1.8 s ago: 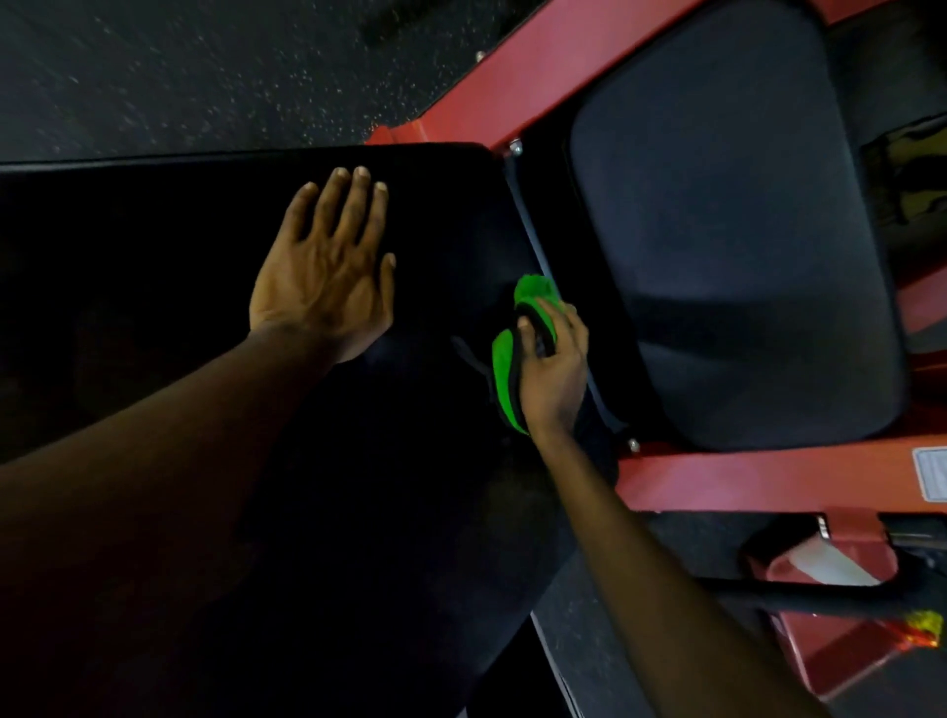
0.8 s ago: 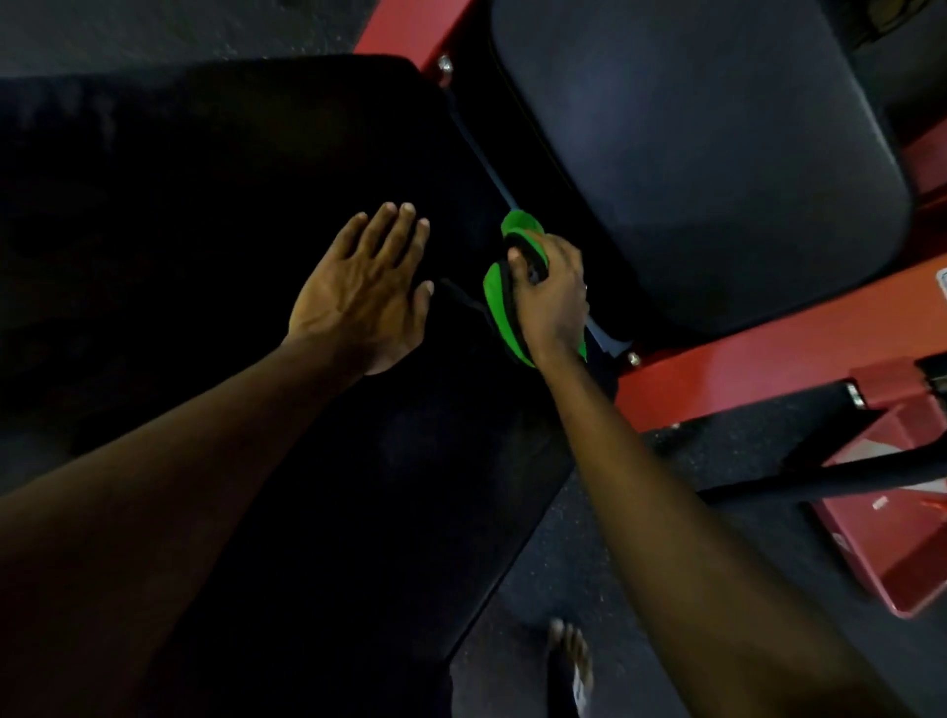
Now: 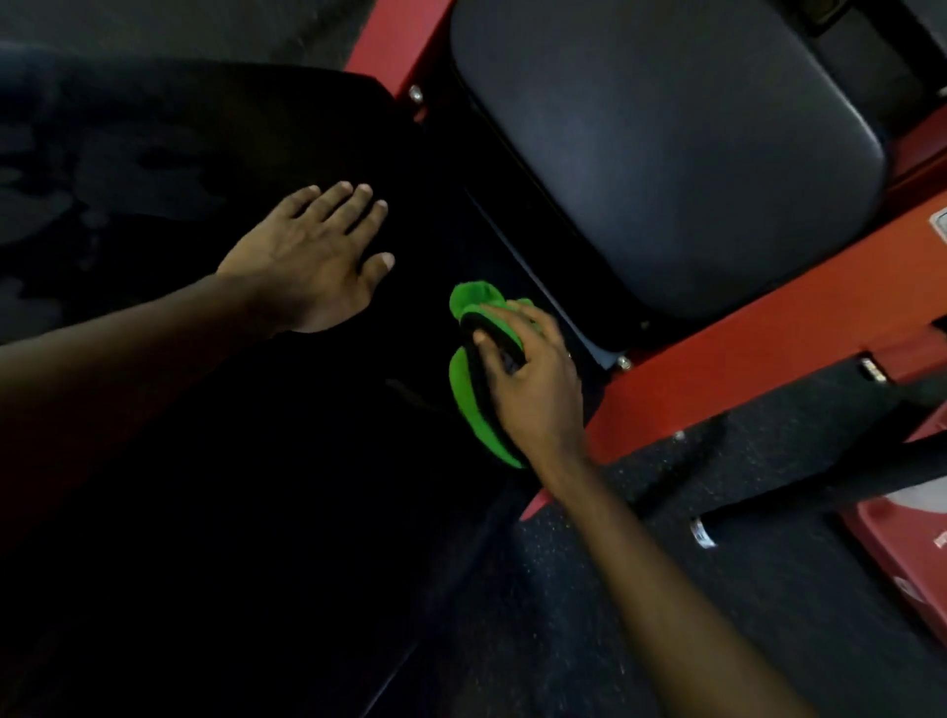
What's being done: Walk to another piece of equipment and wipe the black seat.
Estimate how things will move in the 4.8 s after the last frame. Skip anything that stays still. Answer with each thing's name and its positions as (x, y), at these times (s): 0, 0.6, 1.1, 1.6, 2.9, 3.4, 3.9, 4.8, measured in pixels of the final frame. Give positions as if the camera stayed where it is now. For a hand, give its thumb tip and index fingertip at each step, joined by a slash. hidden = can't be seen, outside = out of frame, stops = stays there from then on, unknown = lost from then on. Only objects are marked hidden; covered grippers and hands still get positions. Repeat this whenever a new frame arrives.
green and grey cleaning cloth: (493, 370) (491, 397) (509, 431) (499, 486) (560, 470) (490, 544) (471, 581) (548, 463)
left hand: (387, 250)/(377, 190) (381, 244)/(376, 183) (372, 248)/(368, 200) (416, 339)/(389, 280) (417, 354)/(394, 286) (364, 552)/(345, 418) (354, 538)/(336, 413) (355, 545)/(340, 413)
right hand: (484, 325)/(486, 301) (475, 366)/(476, 335) (492, 404)/(493, 370) (480, 474)/(478, 427) (550, 479)/(583, 382) (436, 590)/(434, 507) (441, 640)/(424, 541) (538, 444)/(530, 427)

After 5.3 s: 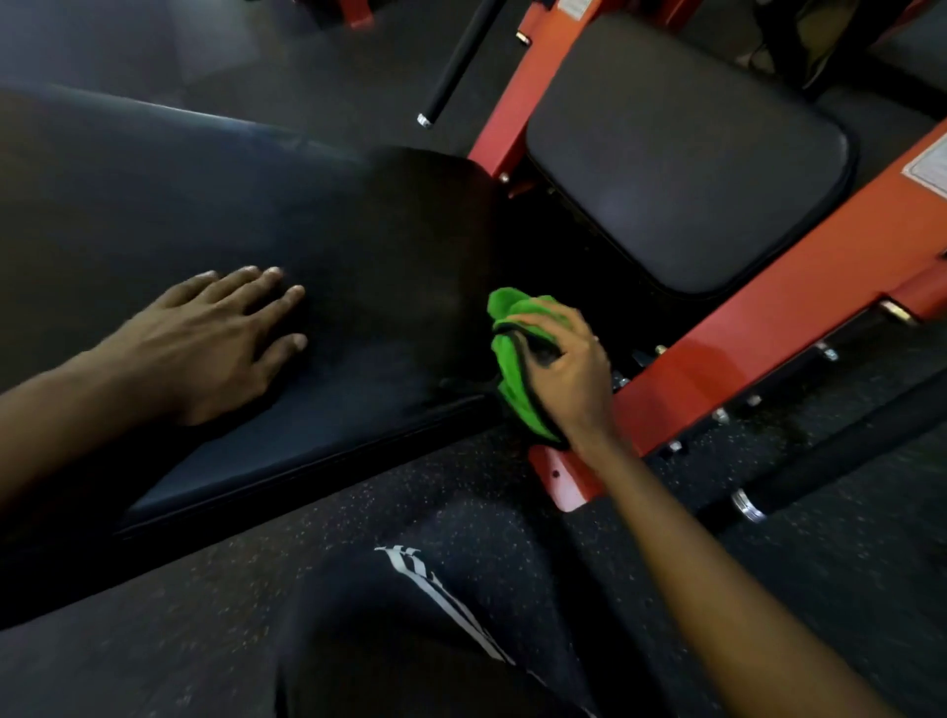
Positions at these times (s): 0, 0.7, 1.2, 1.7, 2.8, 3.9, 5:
green and grey cleaning cloth: (530, 360) (495, 357) (497, 348) (474, 321) (426, 300) (413, 344) (371, 357)
left hand: (302, 329)/(306, 274) (274, 333)/(285, 272) (282, 331)/(283, 272) (283, 329)/(281, 273) (189, 346)/(199, 284) (26, 411)/(93, 311) (28, 407)/(79, 306)
right hand: (508, 331)/(507, 320) (458, 325)/(467, 318) (482, 313)/(490, 300) (433, 291)/(445, 277) (399, 277)/(409, 260) (366, 319)/(383, 302) (343, 333)/(352, 306)

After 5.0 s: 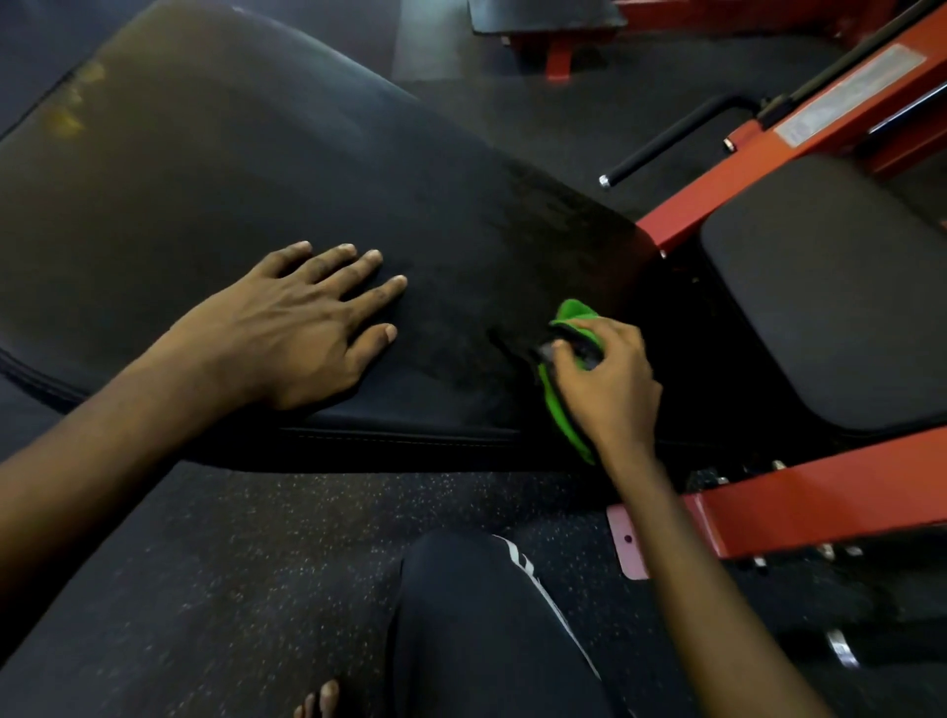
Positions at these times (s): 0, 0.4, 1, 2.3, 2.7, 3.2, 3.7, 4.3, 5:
green and grey cleaning cloth: (570, 373) (576, 373) (549, 304) (208, 183) (59, 104) (149, 120) (271, 104) (494, 251) (441, 261)
left hand: (392, 320)/(410, 256) (389, 317)/(408, 257) (303, 294)/(315, 221) (262, 333)/(276, 299) (276, 335)/(303, 260) (289, 340)/(306, 257) (294, 326)/(313, 244) (329, 253)/(337, 194) (331, 249)/(335, 186)
right hand: (558, 345)/(569, 326) (557, 345)/(567, 326) (527, 278)/(538, 265) (148, 152)/(131, 115) (3, 75)/outside (87, 101)/(73, 70) (240, 81)/(241, 62) (474, 236)/(491, 231) (408, 258)/(434, 243)

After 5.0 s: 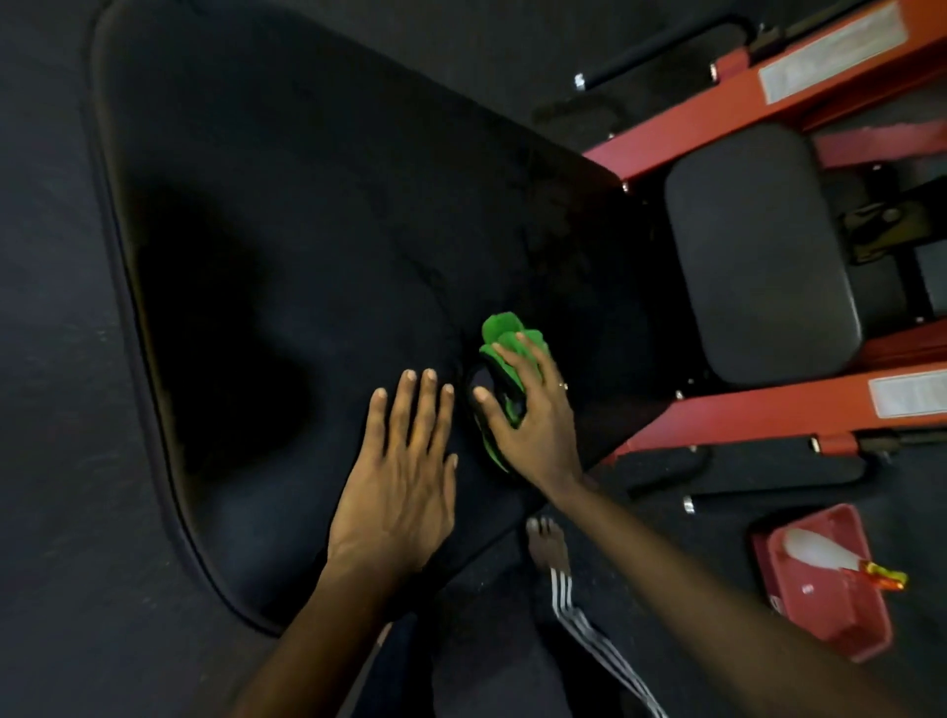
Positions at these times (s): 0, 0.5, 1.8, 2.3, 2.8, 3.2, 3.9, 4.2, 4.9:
green and grey cleaning cloth: (507, 382) (553, 272) (569, 242) (569, 287) (585, 247) (604, 201) (568, 171) (593, 177) (566, 161)
left hand: (456, 447)/(442, 377) (496, 292)/(482, 261) (525, 219)/(512, 175) (525, 226)/(511, 179) (555, 174)/(547, 143) (548, 179)/(546, 144) (556, 185)/(543, 147) (555, 189)/(542, 151) (501, 201)/(501, 165)
right hand: (480, 383)/(491, 348) (576, 248)/(600, 233) (544, 224)/(557, 198) (549, 260)/(571, 236) (555, 229)/(571, 195) (597, 163)/(613, 159) (548, 131)/(544, 134) (569, 135)/(571, 155) (528, 107)/(532, 133)

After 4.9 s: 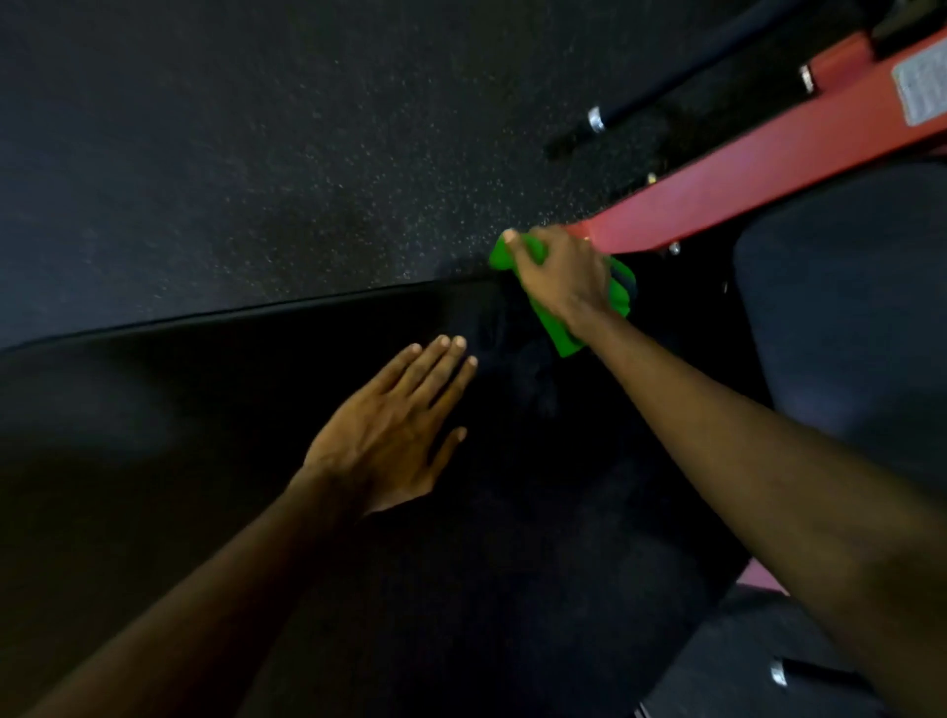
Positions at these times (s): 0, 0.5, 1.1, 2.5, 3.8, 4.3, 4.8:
green and grey cleaning cloth: (567, 289) (544, 277) (497, 280) (208, 275) (186, 310) (137, 317) (165, 316)
left hand: (454, 424)/(457, 354) (455, 424)/(459, 349) (455, 423)/(459, 349) (276, 469)/(278, 388) (110, 516)/(75, 412) (111, 511)/(89, 409) (110, 515)/(85, 412)
right hand: (499, 234)/(517, 249) (483, 237)/(503, 250) (439, 248)/(454, 255) (112, 324)/(87, 301) (107, 332)/(93, 291) (68, 341)/(70, 284) (162, 339)/(129, 294)

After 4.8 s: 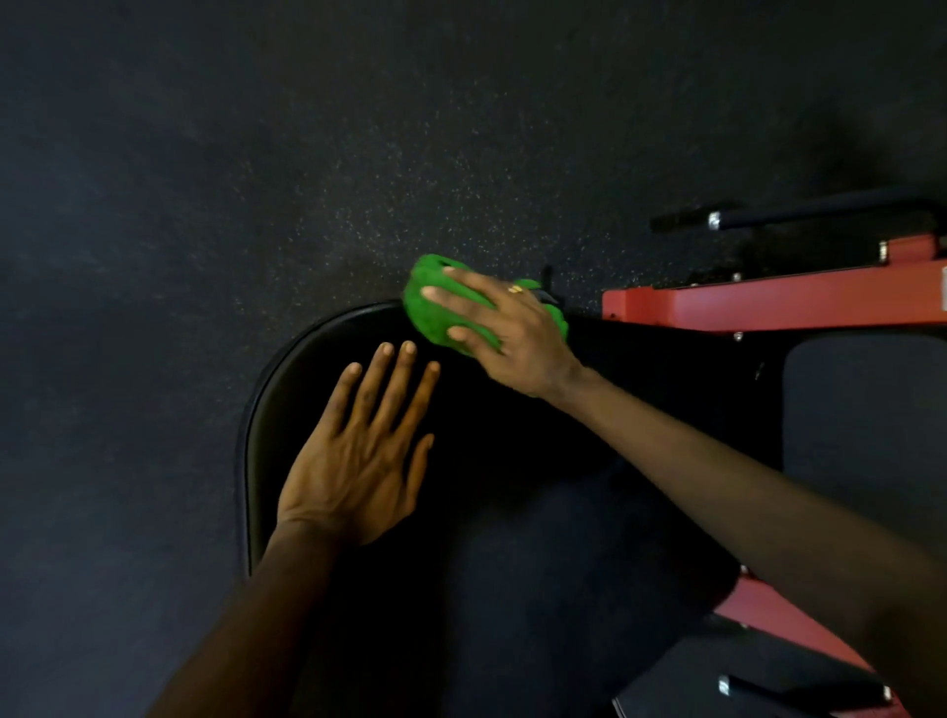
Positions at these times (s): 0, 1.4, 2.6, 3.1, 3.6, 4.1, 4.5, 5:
green and grey cleaning cloth: (473, 308) (639, 389) (685, 407) (691, 408) (716, 444) (707, 432) (674, 491) (673, 479)
left hand: (423, 434)/(420, 360) (426, 441)/(417, 362) (629, 400)/(634, 353) (627, 400)/(635, 352) (628, 402)/(636, 355) (627, 400)/(637, 356) (651, 428)/(659, 389) (651, 430)/(657, 387)
right hand: (468, 323)/(452, 285) (601, 390)/(616, 357) (653, 415)/(672, 387) (664, 407)/(680, 383) (695, 421)/(705, 406) (691, 424)/(711, 405) (654, 480)/(674, 447) (660, 464)/(682, 441)

